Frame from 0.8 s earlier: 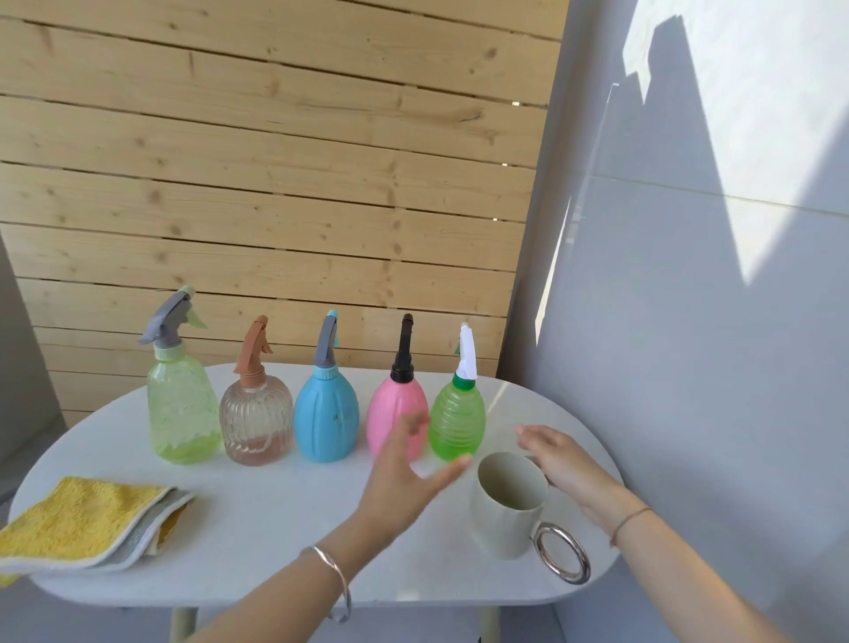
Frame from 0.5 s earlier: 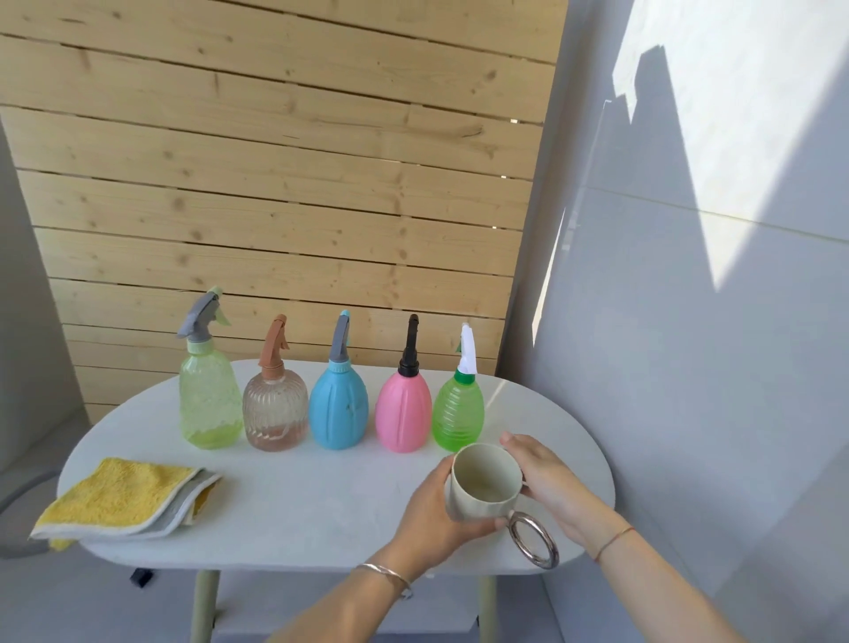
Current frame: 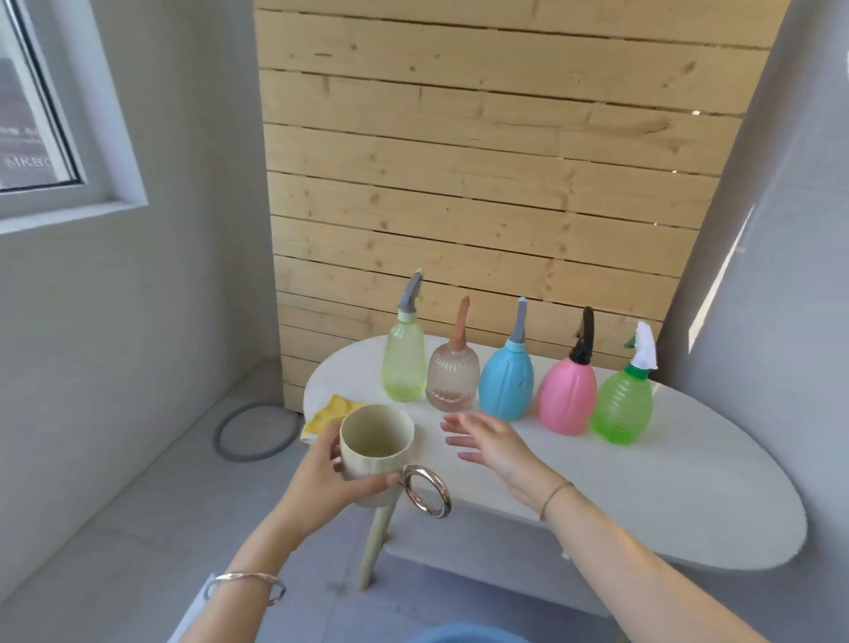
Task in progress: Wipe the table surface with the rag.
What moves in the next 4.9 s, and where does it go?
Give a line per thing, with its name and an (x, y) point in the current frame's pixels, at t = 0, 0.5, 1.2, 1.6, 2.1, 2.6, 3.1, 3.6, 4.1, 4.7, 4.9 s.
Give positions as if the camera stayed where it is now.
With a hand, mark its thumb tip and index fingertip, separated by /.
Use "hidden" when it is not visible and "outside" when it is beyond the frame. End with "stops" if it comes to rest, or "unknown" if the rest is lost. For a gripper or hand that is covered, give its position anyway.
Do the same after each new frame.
cream mug with metal ring handle: (377, 453) (252, 437) (255, 439) (293, 428) (403, 435) (525, 445) (665, 456) (659, 462) (645, 463) (645, 463) (633, 456)
yellow and grey rag: (332, 416) (342, 416) (362, 395) (396, 434) (520, 458) (670, 483) (753, 483) (748, 484) (763, 513) (750, 555) (775, 531)
left hand: (401, 486)/(373, 426) (269, 462)/(250, 410) (272, 461)/(255, 410) (310, 451)/(294, 402) (425, 460)/(404, 410) (564, 469)/(528, 417) (709, 482)/(652, 432) (712, 486)/(634, 438) (675, 486)/(586, 431) (654, 518)/(592, 447) (669, 496)/(602, 421)
right hand: (459, 417)/(442, 421) (322, 429)/(319, 407) (327, 397)/(334, 376) (369, 439)/(365, 413) (502, 463)/(496, 438) (664, 484)/(648, 451) (750, 484)/(740, 460) (741, 485)/(740, 462) (758, 524)/(759, 501) (764, 561)/(750, 528) (796, 528)/(794, 498)

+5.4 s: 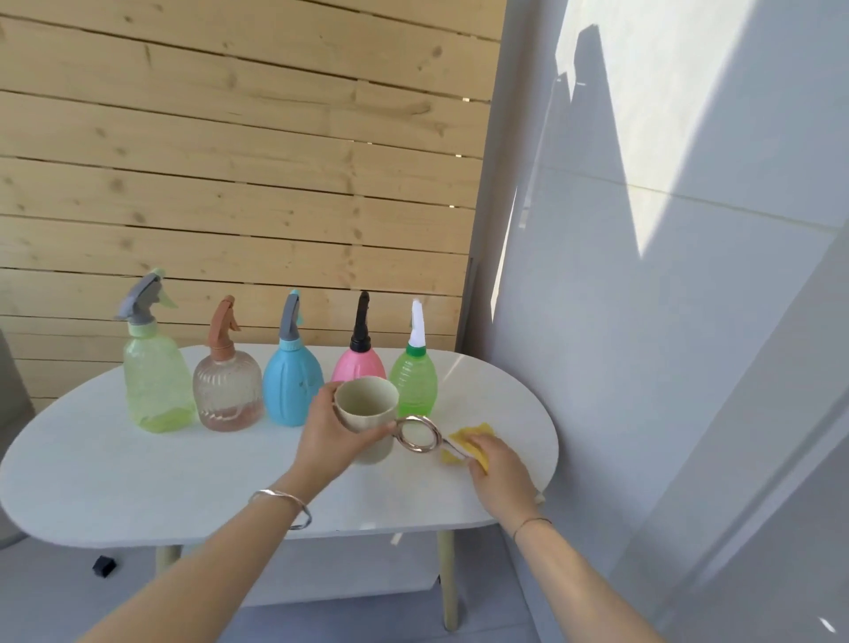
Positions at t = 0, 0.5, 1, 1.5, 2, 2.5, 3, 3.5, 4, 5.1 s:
cream mug with metal ring handle: (366, 416) (341, 411) (430, 436) stops
yellow and grey rag: (472, 447) (409, 496) (579, 497) (553, 469) (365, 451) (277, 474) (102, 515) (335, 471) (347, 458) (195, 478)
left hand: (397, 431)/(355, 388) (371, 413)/(323, 381) (466, 447)/(410, 411) (472, 442)/(410, 410) (260, 484)/(207, 454) (59, 513)/(3, 500) (18, 497)/outside (49, 514)/(14, 507) (36, 514)/(10, 503) (92, 500)/(80, 473)
right hand: (472, 457)/(465, 432) (416, 519)/(392, 502) (585, 488)/(576, 472) (559, 460)/(556, 433) (369, 451)/(355, 424) (255, 480)/(279, 439) (101, 532)/(110, 494) (335, 472)/(347, 443) (354, 445)/(357, 438) (184, 474)/(216, 441)

